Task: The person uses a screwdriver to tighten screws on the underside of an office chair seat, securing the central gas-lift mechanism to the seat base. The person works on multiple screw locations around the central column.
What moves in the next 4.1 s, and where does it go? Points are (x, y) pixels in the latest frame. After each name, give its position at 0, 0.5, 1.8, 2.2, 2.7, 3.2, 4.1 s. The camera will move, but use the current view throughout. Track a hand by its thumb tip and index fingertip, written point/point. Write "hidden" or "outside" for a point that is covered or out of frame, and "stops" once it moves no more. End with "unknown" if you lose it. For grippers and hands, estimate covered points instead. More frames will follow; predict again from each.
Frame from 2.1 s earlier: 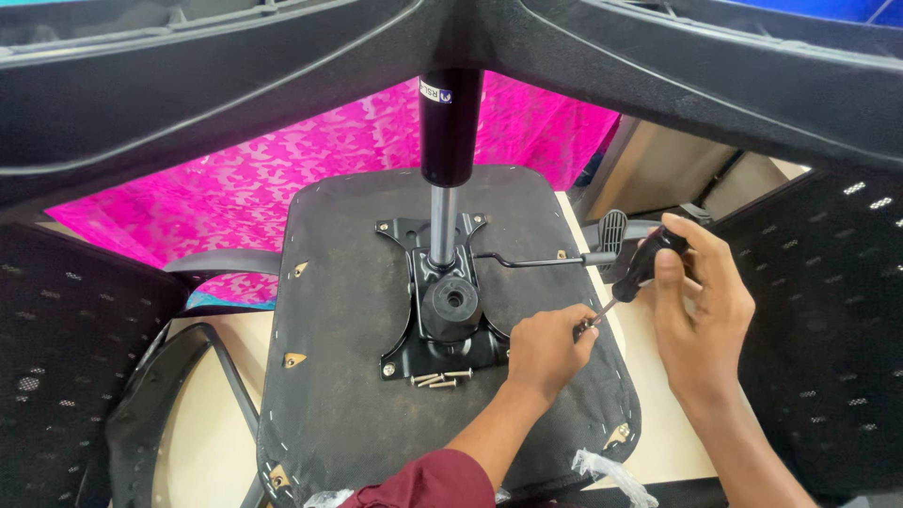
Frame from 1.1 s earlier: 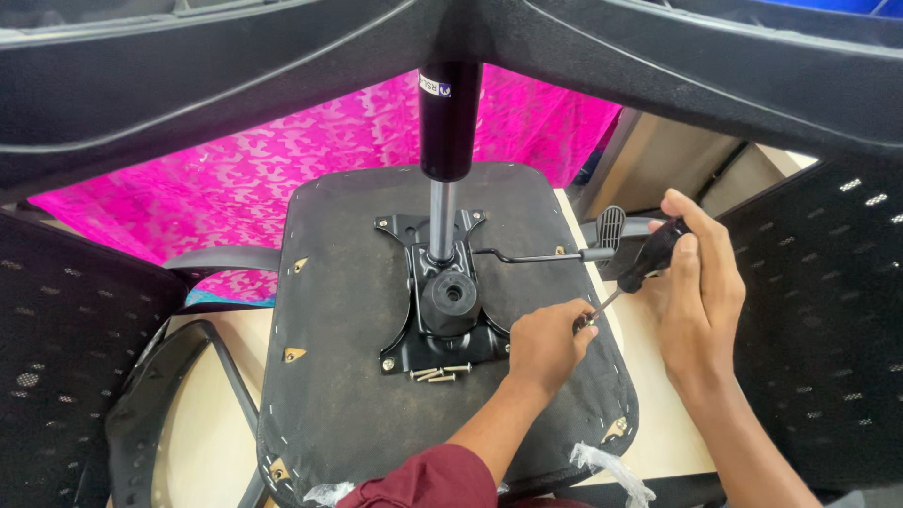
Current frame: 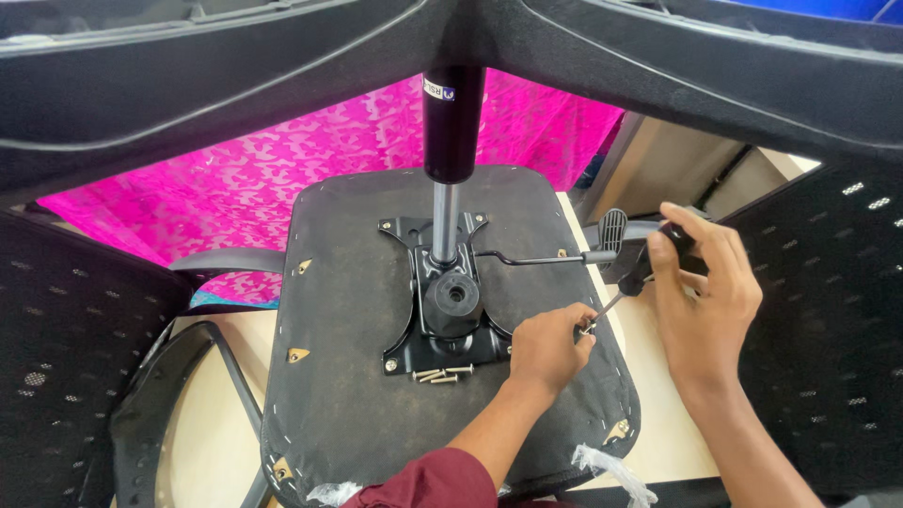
black-handled screwdriver: (636, 275) (638, 271) (645, 263) (648, 259) (647, 260) (642, 264) (640, 269)
left hand: (593, 337)/(593, 317) (594, 339)/(591, 315) (669, 272)/(640, 238) (665, 273)/(649, 247) (661, 283)/(648, 229) (655, 278)/(645, 241) (657, 279)/(635, 236)
right hand: (654, 236)/(665, 202) (681, 238)/(684, 186) (673, 223)/(672, 194) (679, 229)/(677, 190) (663, 225)/(675, 190) (662, 227)/(668, 193) (653, 230)/(661, 202)

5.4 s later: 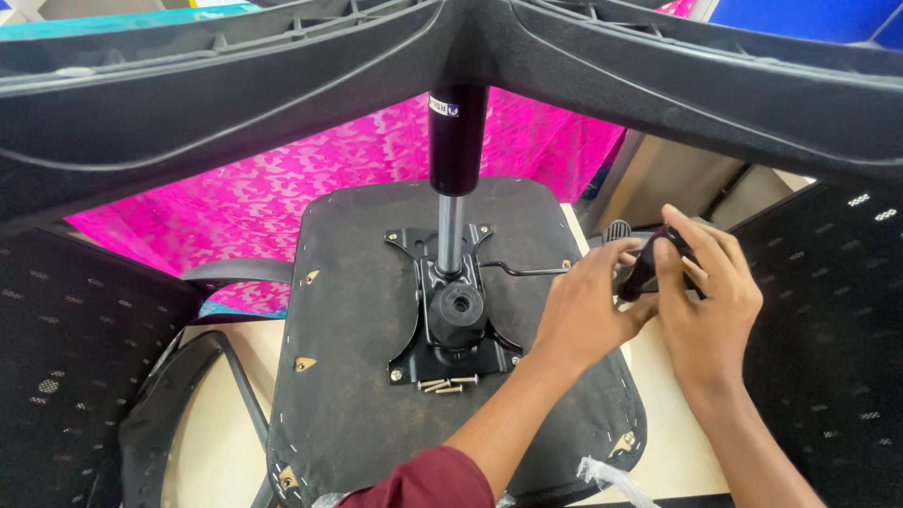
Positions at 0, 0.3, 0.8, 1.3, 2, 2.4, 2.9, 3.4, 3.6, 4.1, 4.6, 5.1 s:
left hand: (659, 297)/(633, 255) (654, 297)/(636, 255) (651, 295)/(636, 265) (655, 297)/(634, 236) (651, 293)/(630, 236) (655, 299)/(632, 233) (644, 300)/(634, 267) (650, 303)/(633, 261) (647, 299)/(634, 272) (646, 307)/(628, 251) (645, 302)/(623, 275) (653, 306)/(628, 258)
right hand: (659, 241)/(663, 204) (667, 246)/(669, 208) (644, 247)/(654, 222) (667, 247)/(669, 212) (660, 249)/(662, 219) (658, 243)/(662, 212) (652, 247)/(660, 223) (665, 252)/(662, 219) (653, 249)/(652, 223) (650, 253)/(650, 218) (639, 256)/(647, 232) (662, 262)/(662, 227)

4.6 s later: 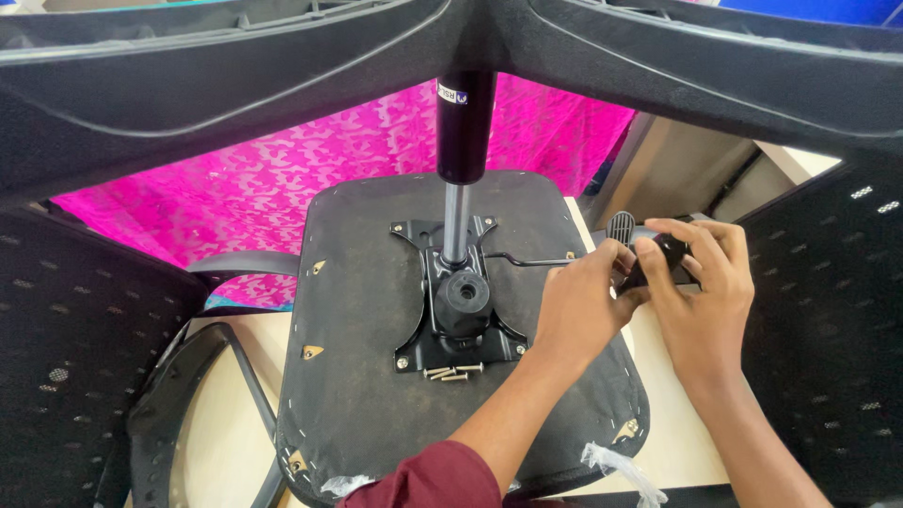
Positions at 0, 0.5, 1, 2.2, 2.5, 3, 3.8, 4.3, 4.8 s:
left hand: (652, 291)/(629, 264) (659, 294)/(634, 247) (656, 292)/(640, 261) (659, 292)/(636, 224) (656, 288)/(648, 242) (657, 293)/(641, 253) stops
right hand: (647, 244)/(654, 219) (670, 249)/(670, 215) (653, 246)/(658, 219) (666, 243)/(667, 208) (674, 248)/(677, 199) (658, 243)/(660, 209) (650, 246)/(659, 225) (668, 249)/(661, 216) (656, 246)/(658, 214)

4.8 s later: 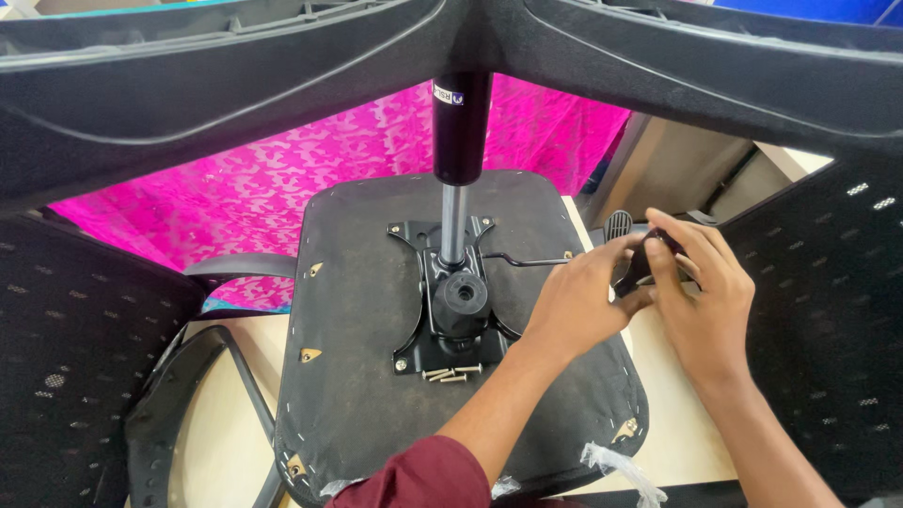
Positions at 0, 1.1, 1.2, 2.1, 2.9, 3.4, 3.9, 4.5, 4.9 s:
right hand: (650, 242)/(651, 210) (641, 243)/(646, 210) (634, 245)/(644, 215) (670, 246)/(667, 201) (657, 245)/(661, 201) (634, 245)/(641, 214) (649, 243)/(653, 215) (652, 242)/(656, 207) (639, 244)/(651, 213)

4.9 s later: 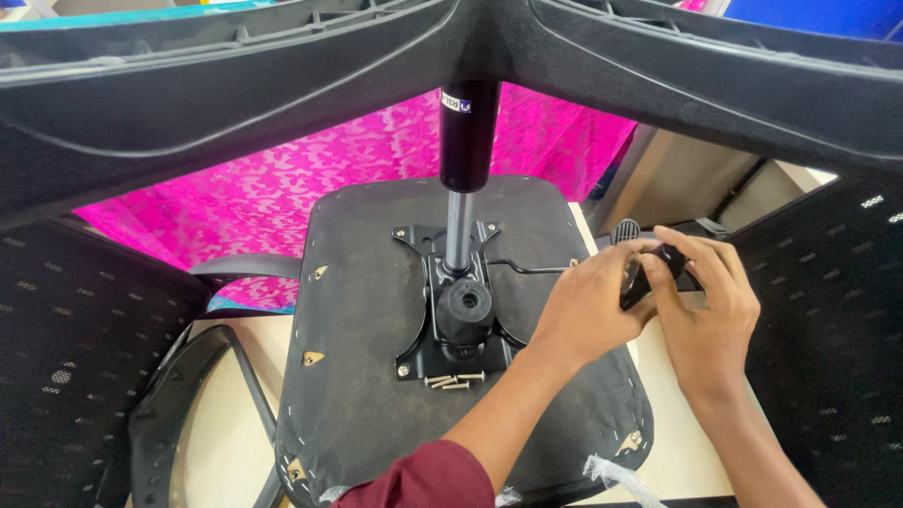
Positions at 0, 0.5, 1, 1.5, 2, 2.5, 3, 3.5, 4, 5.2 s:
black-handled screwdriver: (639, 282) (640, 281) (639, 280) (641, 293) (634, 292) (635, 292) (635, 297) (633, 293) (565, 380) (566, 399)
left hand: (658, 296)/(642, 252) (655, 295)/(641, 261) (658, 299)/(638, 261) (591, 364)/(590, 343) (591, 377)/(591, 334) (592, 381)/(593, 338) (594, 389)/(595, 342) (530, 384)/(539, 369) (476, 392)/(473, 381) (472, 394)/(469, 383)
right hand: (649, 255)/(662, 224) (649, 262)/(658, 233) (647, 260)/(659, 235) (656, 252)/(674, 236) (648, 266)/(657, 228) (642, 259)/(669, 232) (639, 259)/(674, 240) (610, 285)/(642, 253) (489, 396)/(498, 381) (494, 396)/(491, 374)

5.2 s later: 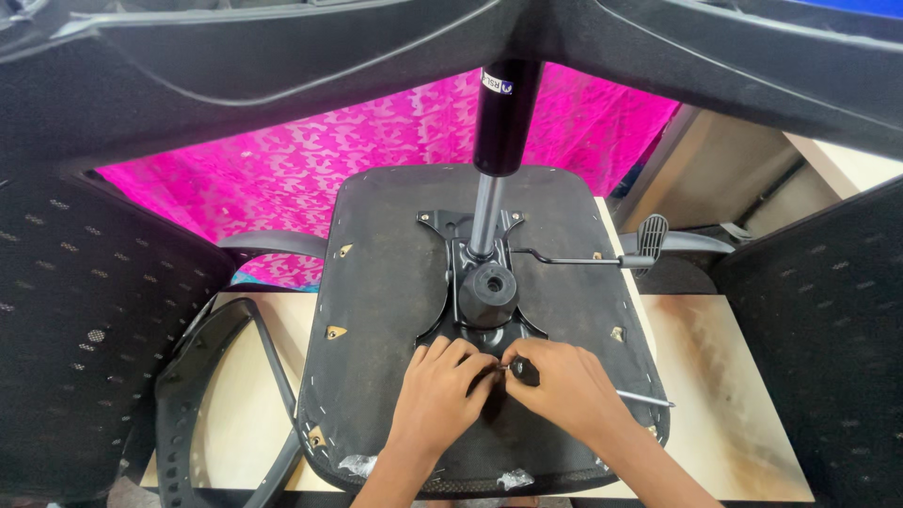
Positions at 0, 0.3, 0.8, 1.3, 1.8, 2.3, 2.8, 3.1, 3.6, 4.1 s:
black-handled screwdriver: (586, 387) (581, 382) (680, 305) (684, 211) (678, 205) (672, 208) stops
silver screw: (501, 368) (499, 364) (577, 283) (596, 246) (599, 251) hidden hidden hidden hidden hidden
right hand: (513, 379)/(510, 358) (513, 375)/(509, 356) (589, 291)/(586, 277) (605, 246)/(606, 235) (606, 252)/(605, 230) (606, 247)/(605, 230) (605, 249)/(601, 232) (616, 251)/(605, 233) (611, 248)/(605, 231) (605, 248)/(602, 231)

